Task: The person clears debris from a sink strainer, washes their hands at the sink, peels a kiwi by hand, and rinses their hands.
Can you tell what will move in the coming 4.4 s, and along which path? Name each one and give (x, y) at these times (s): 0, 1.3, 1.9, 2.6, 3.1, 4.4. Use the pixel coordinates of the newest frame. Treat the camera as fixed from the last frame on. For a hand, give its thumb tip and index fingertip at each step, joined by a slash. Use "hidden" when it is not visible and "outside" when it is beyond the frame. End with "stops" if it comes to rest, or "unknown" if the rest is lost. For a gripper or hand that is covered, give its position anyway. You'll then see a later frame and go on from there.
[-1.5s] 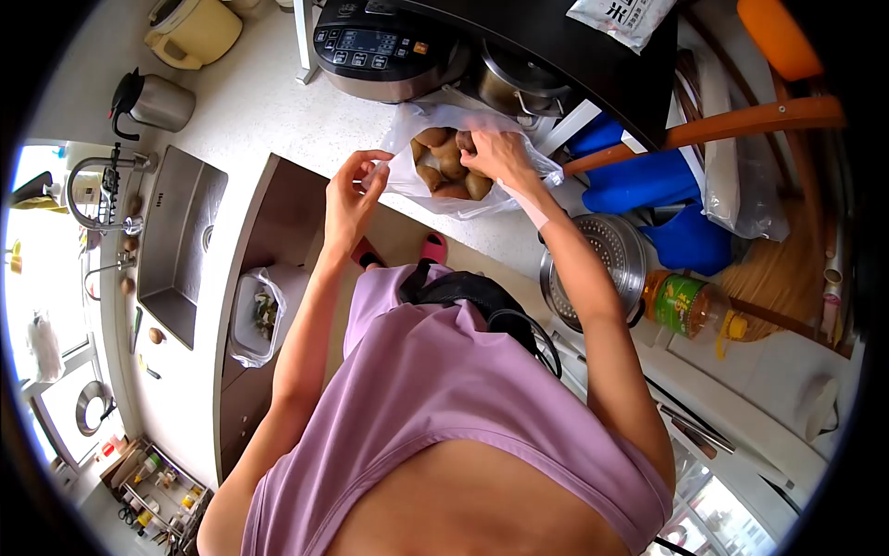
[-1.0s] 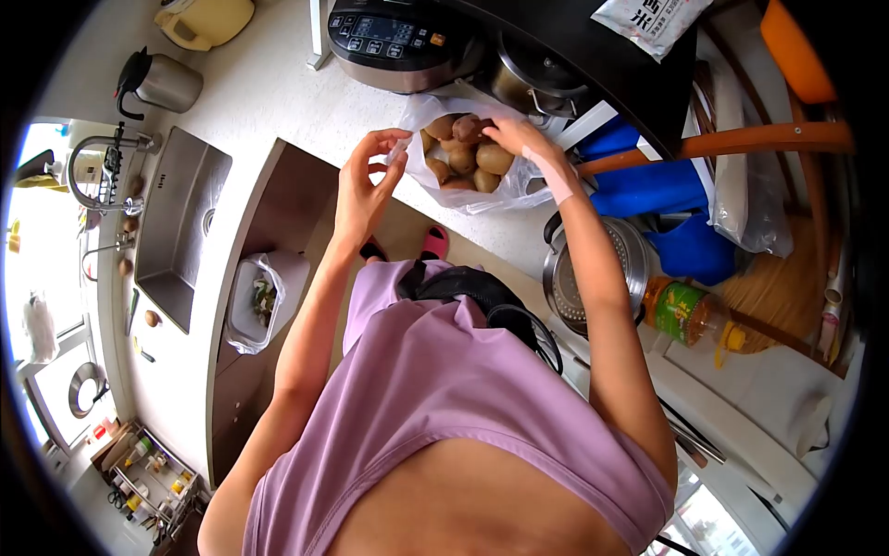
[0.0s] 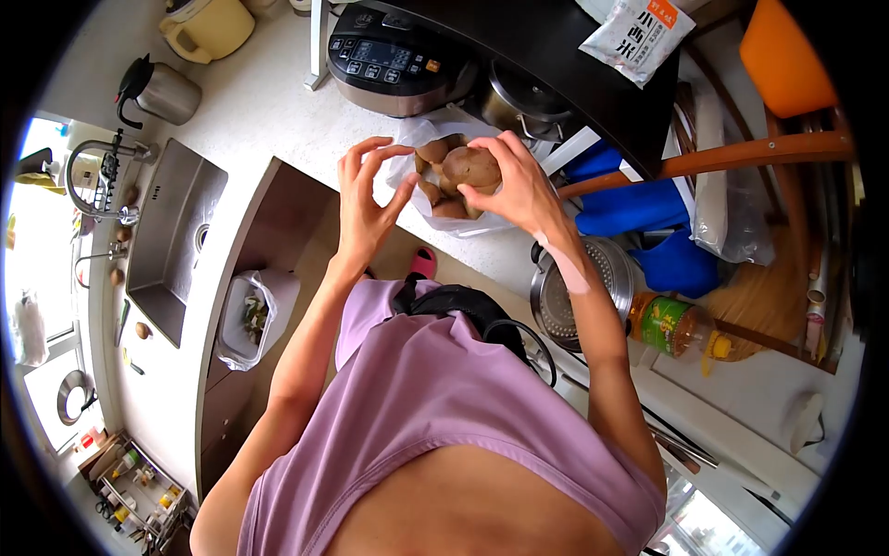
translucent plastic bag of kiwis: (447, 181) (447, 181) (447, 181) (464, 178) (486, 175) (491, 190)
large brown kiwi: (472, 170) (497, 194) hidden hidden hidden hidden
left hand: (409, 175)/(402, 149) (162, 229)/(139, 220) (172, 203)/(166, 211) (421, 206)/(419, 124) (466, 159)/(481, 161) (495, 181)/(511, 163)
right hand: (469, 188)/(477, 143) (491, 208)/(499, 171) (462, 172)/(470, 149) (521, 189)/(531, 209) (549, 166)/(542, 168) (527, 226)/(546, 212)

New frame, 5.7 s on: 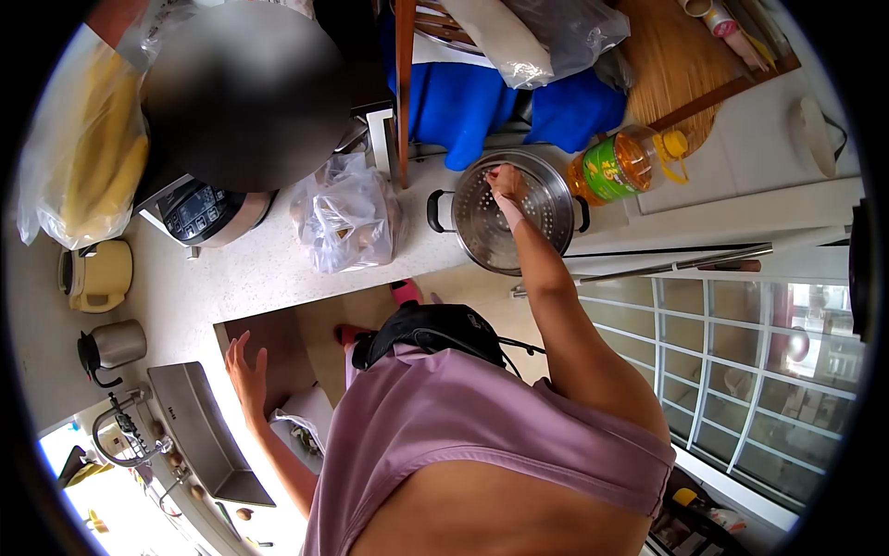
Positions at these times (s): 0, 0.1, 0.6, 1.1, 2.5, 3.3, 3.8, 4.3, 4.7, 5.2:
left hand: (261, 351)/(245, 332) (263, 351)/(247, 333) (266, 354)/(248, 337) (270, 433)/(254, 429) (194, 450)/(201, 451) (183, 431)/(183, 430) (192, 444)/(190, 430) (195, 430)/(195, 425) (187, 426)/(184, 426) (177, 428)/(176, 426)
right hand: (486, 174)/(490, 172) (486, 175)/(490, 171) (491, 166)/(493, 169) (227, 424)/(228, 418) (126, 391)/(141, 389) (132, 391)/(142, 389) (183, 431)/(187, 436) (185, 433)/(187, 432) (175, 432)/(176, 434) (168, 410)/(155, 396)

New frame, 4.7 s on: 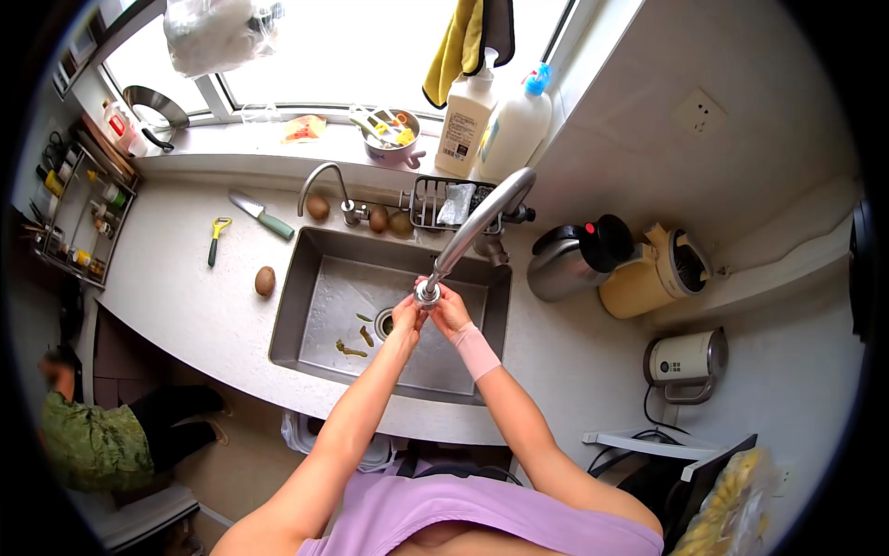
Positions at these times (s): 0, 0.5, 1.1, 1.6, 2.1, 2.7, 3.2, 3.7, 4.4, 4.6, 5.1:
round sink strainer basket: (386, 324) (386, 324) (386, 324) (386, 324) (386, 324) (386, 324) (386, 324) (386, 324) (391, 324) (398, 323) (409, 347)
green kiwi peel scraps: (356, 343) (356, 343) (356, 343) (356, 343) (346, 337) (347, 333) (344, 324) (350, 313) (350, 311) (351, 313) (327, 358)
left hand: (422, 303)/(423, 291) (429, 295)/(431, 287) (400, 325)/(399, 320) (328, 344)/(327, 332) (303, 348)/(299, 343) (301, 348)/(297, 345) stops
right hand: (428, 293)/(422, 287) (459, 296)/(483, 278) (452, 319)/(468, 298) (444, 377)/(443, 362) (364, 360)/(360, 356) (379, 332)/(374, 329) (393, 375)/(382, 368) (407, 350)/(402, 352) (396, 336)/(393, 332) (401, 339)/(399, 334) (407, 367)/(405, 359)

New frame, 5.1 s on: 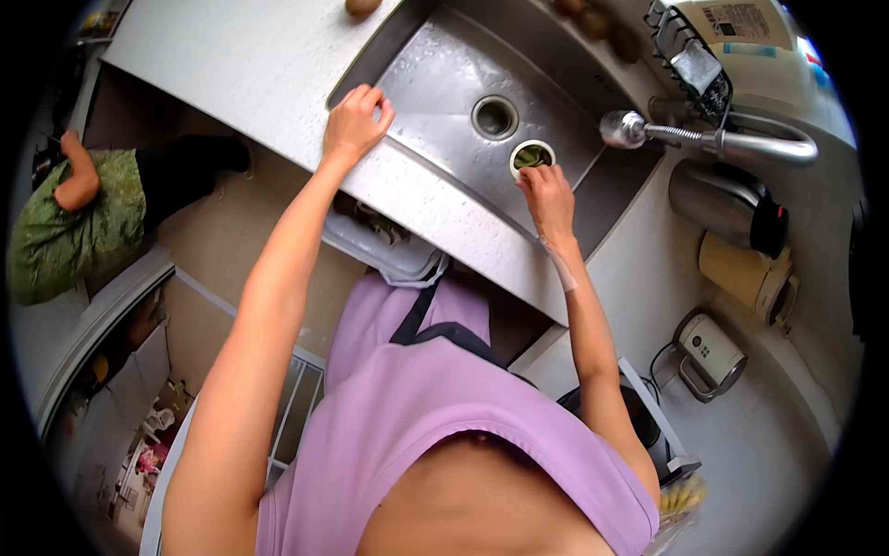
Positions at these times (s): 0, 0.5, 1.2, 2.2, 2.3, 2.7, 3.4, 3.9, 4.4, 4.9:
round sink strainer basket: (532, 161) (383, 245) hidden hidden hidden hidden (378, 257) (500, 119) stops
green kiwi peel scraps: (531, 160) (362, 255) hidden hidden hidden hidden hidden hidden hidden hidden
left hand: (387, 100)/(379, 103) (389, 103)/(381, 107) (391, 101)/(383, 106) (391, 97)/(383, 101) (392, 103)/(383, 107) (390, 100)/(382, 103) (391, 103)/(384, 105) (390, 103)/(382, 106) (386, 100)/(378, 108) (479, 102)/(479, 101)
right hand: (519, 185)/(524, 175) (398, 267)/(391, 256) (365, 218)/(370, 214) (362, 215)/(363, 212) (362, 216)/(363, 212) (367, 216)/(368, 211) (391, 283)/(391, 274) (491, 135)/(495, 131) (584, 142)/(597, 139) (693, 133)/(671, 132)

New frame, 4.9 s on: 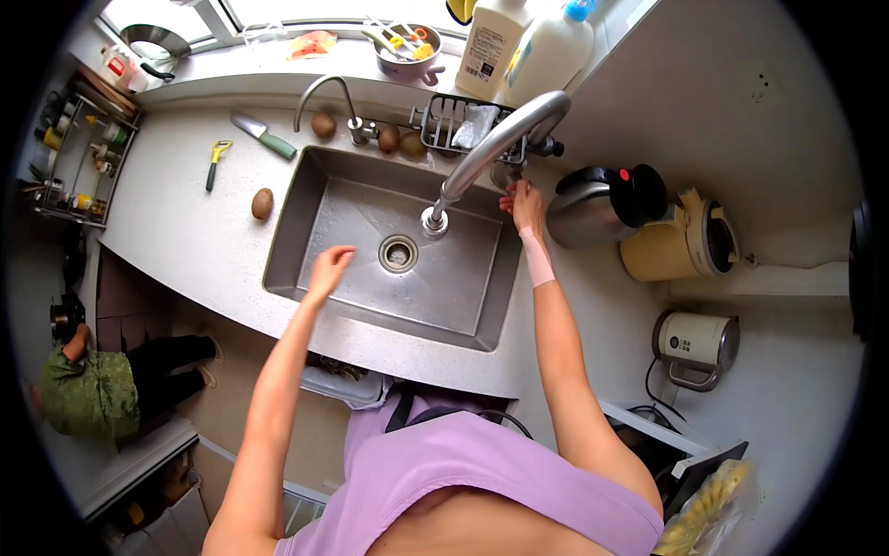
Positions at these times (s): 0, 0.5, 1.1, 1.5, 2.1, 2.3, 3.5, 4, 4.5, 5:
brown oval kiwi: (263, 204) (263, 204) (263, 204) (263, 204) (263, 204) (263, 204) (265, 199) (325, 272) (285, 221) (275, 217)
left hand: (351, 254)/(355, 251) (434, 228)/(442, 227) (427, 225)/(430, 214) (392, 229)/(401, 225) (448, 304)/(442, 275) (396, 286)/(393, 269) (279, 196)/(265, 192) (305, 261)/(323, 237) (299, 229)/(287, 205) (276, 191)/(264, 173)
right hand: (522, 177)/(509, 189) (456, 219)/(447, 211) (484, 239)/(503, 214) (466, 248)/(490, 225) (440, 249)/(435, 262) (417, 266)/(407, 269) (423, 335)/(418, 329) (332, 301)/(334, 251) (360, 301)/(365, 258) (431, 312)/(441, 285)

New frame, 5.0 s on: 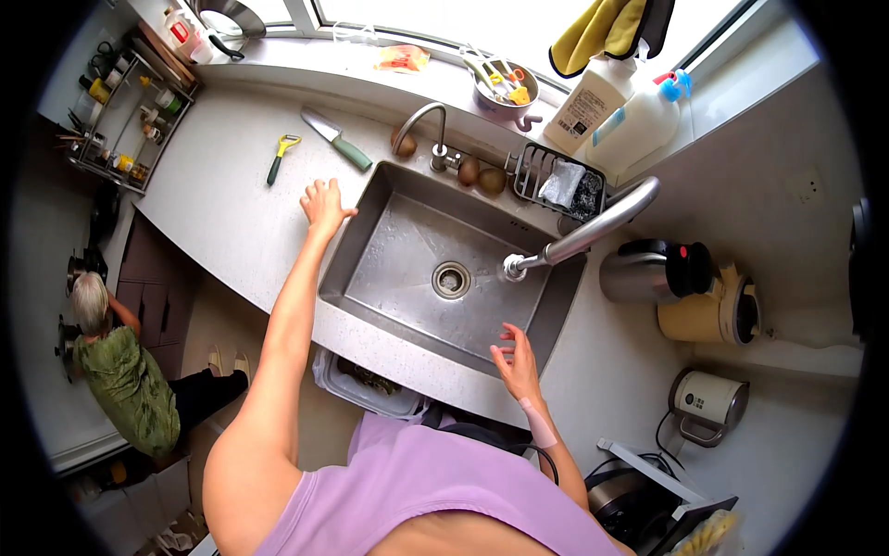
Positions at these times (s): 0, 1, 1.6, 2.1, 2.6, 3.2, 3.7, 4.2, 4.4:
brown oval kiwi: (350, 231) (326, 218) stops
brown oval kiwi: (404, 143) (437, 268) (421, 297) (449, 277) (489, 276) stops
left hand: (348, 202)/(338, 181) (423, 271)/(435, 250) (406, 338)/(419, 293) (455, 278)/(462, 272) (500, 274)/(502, 265) (504, 291)/(503, 270) (493, 290)/(487, 264) (500, 273)/(503, 260) (483, 256)/(498, 259)
right hand: (493, 349)/(505, 326) (449, 309)/(463, 272) (424, 352)/(440, 307) (573, 255)/(582, 256) (593, 232)/(575, 245) (502, 256)/(499, 254) (505, 258)/(497, 253) (496, 270)/(504, 253) (509, 292)/(526, 266)

